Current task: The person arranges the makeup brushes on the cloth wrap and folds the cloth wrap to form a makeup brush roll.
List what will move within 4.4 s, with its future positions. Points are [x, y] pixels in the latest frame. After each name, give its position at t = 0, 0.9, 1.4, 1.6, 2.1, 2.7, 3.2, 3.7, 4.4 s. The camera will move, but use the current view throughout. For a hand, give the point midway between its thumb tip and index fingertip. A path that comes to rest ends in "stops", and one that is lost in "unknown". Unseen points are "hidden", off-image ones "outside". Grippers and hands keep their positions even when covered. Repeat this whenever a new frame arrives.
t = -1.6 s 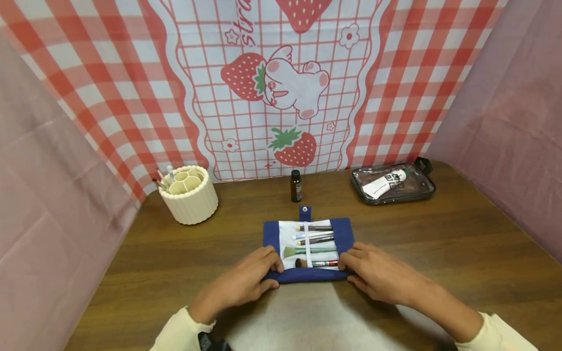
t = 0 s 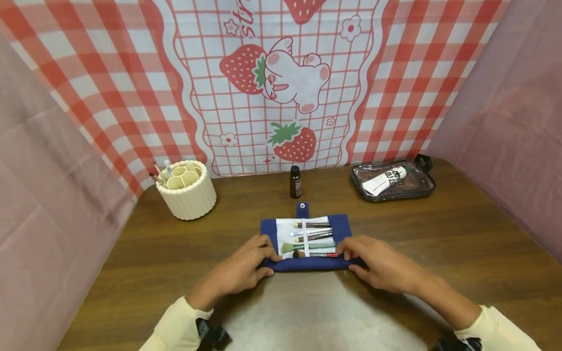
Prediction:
left hand: [278, 266] [275, 254] [272, 247] [272, 251] [273, 252] [269, 243] [268, 233] [270, 243] [270, 246]
right hand: [342, 260] [349, 251] [349, 244] [350, 251] [347, 249] [347, 239] [345, 240] [336, 232] [311, 230]

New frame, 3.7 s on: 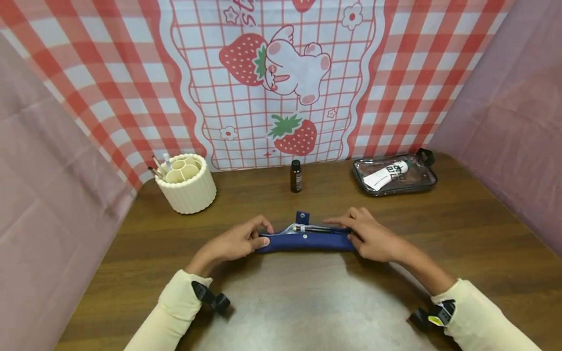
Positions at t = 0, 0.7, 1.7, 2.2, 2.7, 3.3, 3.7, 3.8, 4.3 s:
right hand: [337, 227] [312, 225] [305, 235] [307, 237] [305, 237] [307, 245] [306, 247] [305, 247] [304, 240]

